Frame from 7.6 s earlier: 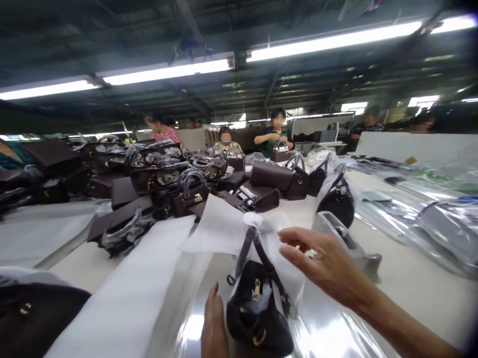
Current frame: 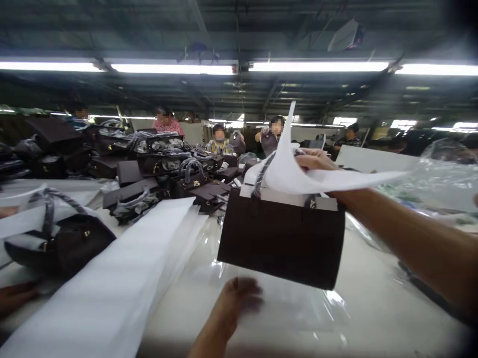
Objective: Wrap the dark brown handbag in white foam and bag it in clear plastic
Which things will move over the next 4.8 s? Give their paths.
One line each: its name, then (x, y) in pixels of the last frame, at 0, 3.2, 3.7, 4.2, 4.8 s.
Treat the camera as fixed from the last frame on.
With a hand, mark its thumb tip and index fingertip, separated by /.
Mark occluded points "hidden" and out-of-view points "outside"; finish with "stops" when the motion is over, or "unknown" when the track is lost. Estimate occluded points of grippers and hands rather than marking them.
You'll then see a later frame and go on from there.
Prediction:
dark brown handbag: (282, 235) (258, 263) (251, 265) (259, 255) (251, 250)
white foam sheet: (299, 171) hidden hidden hidden (239, 246)
left hand: (255, 281)/(253, 282) (231, 252)/(230, 241) unknown

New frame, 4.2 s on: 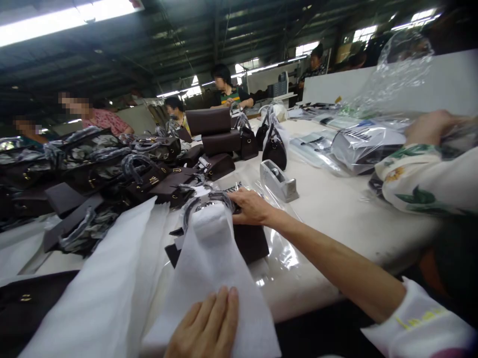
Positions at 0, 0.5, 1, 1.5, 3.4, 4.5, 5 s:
dark brown handbag: (220, 242) (217, 236) (226, 235) (228, 237) (214, 227) (219, 226) (221, 229)
white foam sheet: hidden (206, 235) (209, 220) (217, 201) (205, 185) (222, 207) (216, 221)
right hand: (228, 219)/(226, 206) (220, 201)/(220, 195) (228, 203)/(232, 204) (225, 208)/(235, 209) (211, 188)/(211, 193) unknown

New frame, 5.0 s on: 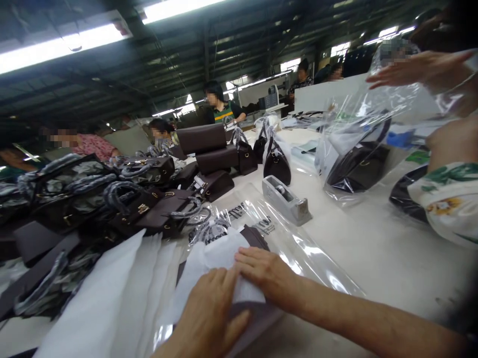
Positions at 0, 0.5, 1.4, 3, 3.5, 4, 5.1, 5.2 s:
dark brown handbag: (224, 283) (227, 293) (226, 299) hidden hidden (216, 289) (217, 305) (216, 304)
white foam sheet: (217, 271) (223, 284) (225, 292) hidden hidden (217, 285) (218, 295) (218, 294)
strip of clear tape: hidden hidden hidden (291, 194) (307, 207) (302, 218) (274, 309) (274, 306)
left hand: (230, 304)/(238, 287) (233, 291)/(246, 276) (270, 313)/(271, 292) unknown
right hand: (242, 276)/(234, 272) (272, 282)/(263, 264) (271, 273)/(269, 267) (289, 190)/(291, 194) (310, 207)/(314, 210) (301, 220)/(309, 227) (271, 318)/(284, 304) (270, 315)/(285, 306)

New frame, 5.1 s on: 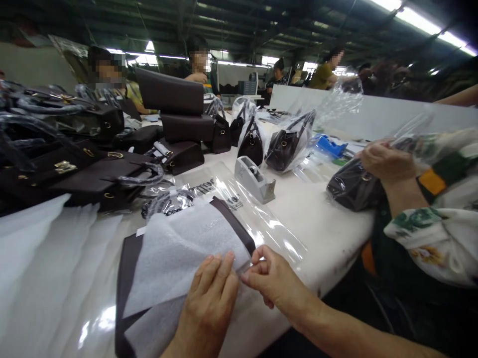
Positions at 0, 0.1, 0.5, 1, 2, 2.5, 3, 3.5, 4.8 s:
dark brown handbag: (185, 273) (184, 272) (185, 271) (182, 273) (188, 267) (187, 264) (194, 258) (198, 248) hidden
white foam sheet: (187, 264) (187, 262) (187, 264) (175, 268) (184, 260) (185, 259) (190, 255) (194, 250) hidden
left hand: (231, 283)/(237, 279) (232, 284)/(240, 274) (231, 282)/(240, 274) (167, 320)/(136, 310) (122, 304)/(126, 315) (134, 294)/(132, 301) (123, 299)/(129, 284) (155, 298)/(156, 274) unknown
right hand: (243, 276)/(254, 263) (241, 275)/(253, 266) (244, 274)/(251, 269) (186, 298)/(155, 269) (158, 304)/(113, 301) (163, 307)/(130, 312) (165, 316)/(131, 317) (220, 274)/(199, 256) (265, 168)/(266, 172)

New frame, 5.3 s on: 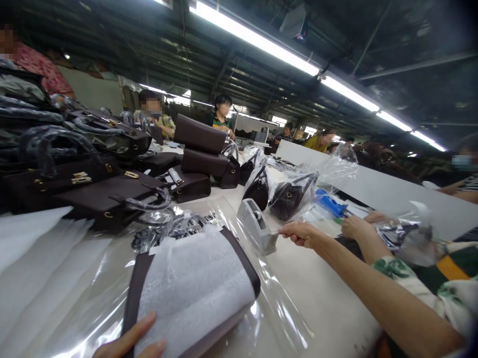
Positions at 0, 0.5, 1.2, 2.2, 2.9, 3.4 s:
dark brown handbag: hidden hidden (184, 307) (179, 316) (185, 311) (189, 310)
strip of clear tape: (275, 232) (277, 248) outside outside outside outside
right hand: (278, 227)/(279, 231) (280, 241)/(282, 248) outside outside outside outside

